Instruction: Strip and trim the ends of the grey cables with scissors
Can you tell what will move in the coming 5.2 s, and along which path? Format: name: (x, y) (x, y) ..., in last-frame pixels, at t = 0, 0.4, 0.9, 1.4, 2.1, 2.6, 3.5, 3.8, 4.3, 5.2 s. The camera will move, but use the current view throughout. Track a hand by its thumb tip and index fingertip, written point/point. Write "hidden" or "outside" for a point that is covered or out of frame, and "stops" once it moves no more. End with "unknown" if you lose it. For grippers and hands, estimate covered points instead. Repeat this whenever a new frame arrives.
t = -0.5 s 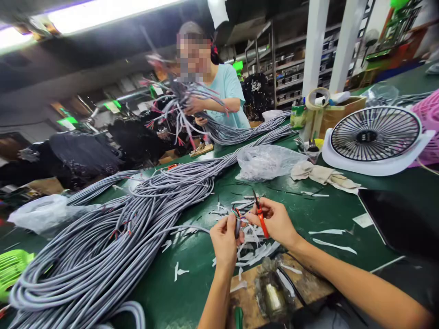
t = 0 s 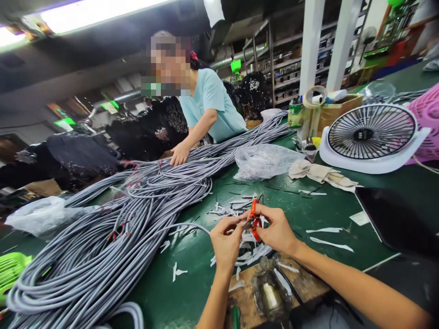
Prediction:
red-handled scissors: (254, 219) (255, 217) (258, 216) (260, 215) (258, 216) (259, 218) (259, 214) (259, 215) (265, 208) (263, 215)
left hand: (245, 221)/(246, 218) (240, 217)/(239, 224) (241, 215)/(240, 217) (250, 224)/(246, 217) (247, 220)/(242, 219) (246, 220)/(241, 222) (245, 218)/(244, 224) (243, 217)/(241, 226) (249, 223)/(248, 231) (249, 223)/(249, 219)
right hand: (249, 223)/(248, 222) (244, 220)/(248, 216) (244, 219)/(252, 216) (248, 216)/(254, 214) (247, 217)/(253, 217) (247, 217)/(252, 218) (246, 217)/(252, 213) (246, 220)/(252, 214) (250, 213)/(254, 209) (248, 217)/(253, 212)

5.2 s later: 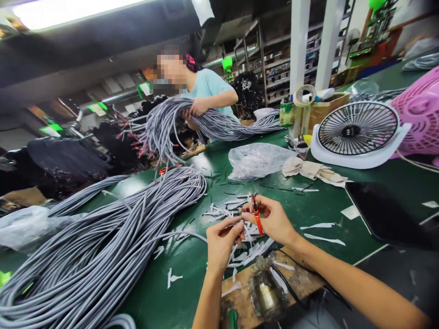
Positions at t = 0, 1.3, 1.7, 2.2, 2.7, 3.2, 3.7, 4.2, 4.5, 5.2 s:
red-handled scissors: (257, 215) (250, 227) (251, 228) (250, 230) (250, 235) (250, 236) (249, 234) (249, 229) (253, 236) (253, 233)
grey cable: (190, 233) (178, 223) (179, 224) (180, 224) (174, 228) (175, 226) (177, 225) (179, 230) (175, 229) (178, 224)
left hand: (243, 224)/(243, 219) (220, 233)/(227, 240) (219, 233)/(227, 238) (221, 235)/(231, 240) (223, 233)/(226, 233) (225, 230)/(214, 227) (226, 228)/(215, 224) (228, 224)/(224, 219) (226, 231)/(221, 228) (227, 234)/(222, 231)
right hand: (241, 218)/(246, 213) (240, 230)/(248, 227) (242, 226)/(252, 228) (244, 229)/(250, 231) (249, 232)/(252, 236) (243, 236)/(253, 239) (247, 231)/(251, 236) (245, 229)/(249, 234) (240, 237)/(254, 246) (241, 229)/(255, 238)

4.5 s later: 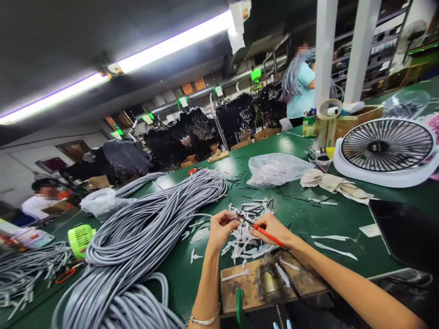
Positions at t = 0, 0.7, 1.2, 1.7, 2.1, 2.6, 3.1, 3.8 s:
red-handled scissors: (262, 231) (262, 229) (260, 229) (258, 230) (265, 221) (269, 221) (267, 227) (280, 216)
grey cable: (202, 215) (204, 211) (204, 212) (200, 213) (197, 221) (204, 271) (180, 299) (180, 299)
left hand: (240, 222)/(236, 219) (240, 224)/(236, 222) (239, 224)/(235, 222) (241, 224)/(238, 220) (234, 219)/(240, 224) outside outside (150, 242)/(150, 242)
right hand: (251, 231)/(262, 240) (252, 224)/(264, 233) (258, 227)/(261, 230) (259, 225)/(261, 231) (261, 216)/(268, 220) (265, 216)/(271, 219) (263, 220)/(269, 222) (282, 211)/(284, 212)

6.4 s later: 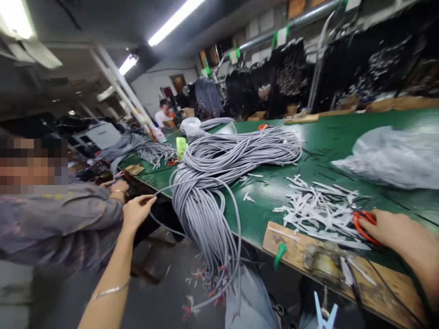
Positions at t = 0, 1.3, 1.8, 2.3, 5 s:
red-handled scissors: (364, 226) (359, 223) (380, 217) (390, 218) (390, 218)
grey cable: (161, 190) (232, 186) (245, 161) (266, 188) (266, 196)
left hand: (158, 197)/(157, 198) (241, 187)/(238, 184) (253, 159)/(256, 151) (321, 183)/(325, 182) (332, 208)/(337, 202)
right hand: (358, 216)/(372, 227) (359, 216)/(364, 224) (379, 217)/(373, 216) (356, 231)/(348, 227) unknown

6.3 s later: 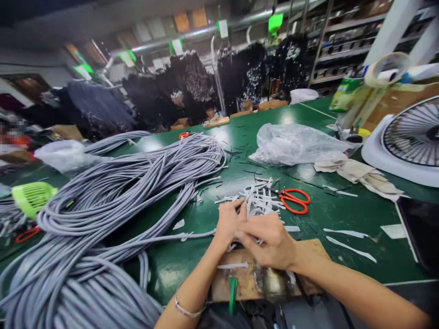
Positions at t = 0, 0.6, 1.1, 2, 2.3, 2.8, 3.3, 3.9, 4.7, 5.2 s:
left hand: (245, 205)/(250, 205) (246, 205)/(248, 201) (243, 205)/(247, 199) (243, 208)/(247, 204) (243, 207)/(246, 203) (241, 203)/(246, 203) (244, 206)/(249, 203) (243, 203)/(246, 212) (243, 203)/(245, 201) (249, 208)/(254, 215)
right hand: (245, 226)/(246, 233) (255, 202)/(255, 210) (257, 206)/(254, 211) (256, 203)/(255, 209) (253, 202)/(256, 215) (253, 212)/(252, 219) (254, 203)/(253, 209) (257, 200)/(256, 206) (251, 206)/(251, 199) (254, 203)/(252, 207)

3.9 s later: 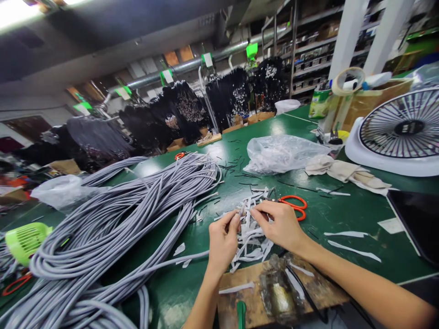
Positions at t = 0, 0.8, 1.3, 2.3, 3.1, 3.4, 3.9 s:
left hand: (240, 215)/(245, 224) (240, 215)/(243, 213) (246, 220)/(252, 226) (248, 215)/(251, 226) (246, 219)/(245, 215) (246, 219)/(247, 211) (248, 222)/(252, 217)
right hand: (253, 210)/(253, 217) (248, 217)/(248, 210) (251, 213)/(249, 218) (252, 210)/(250, 213) (255, 205)/(258, 200) (256, 207)/(257, 208) (250, 214)/(254, 218)

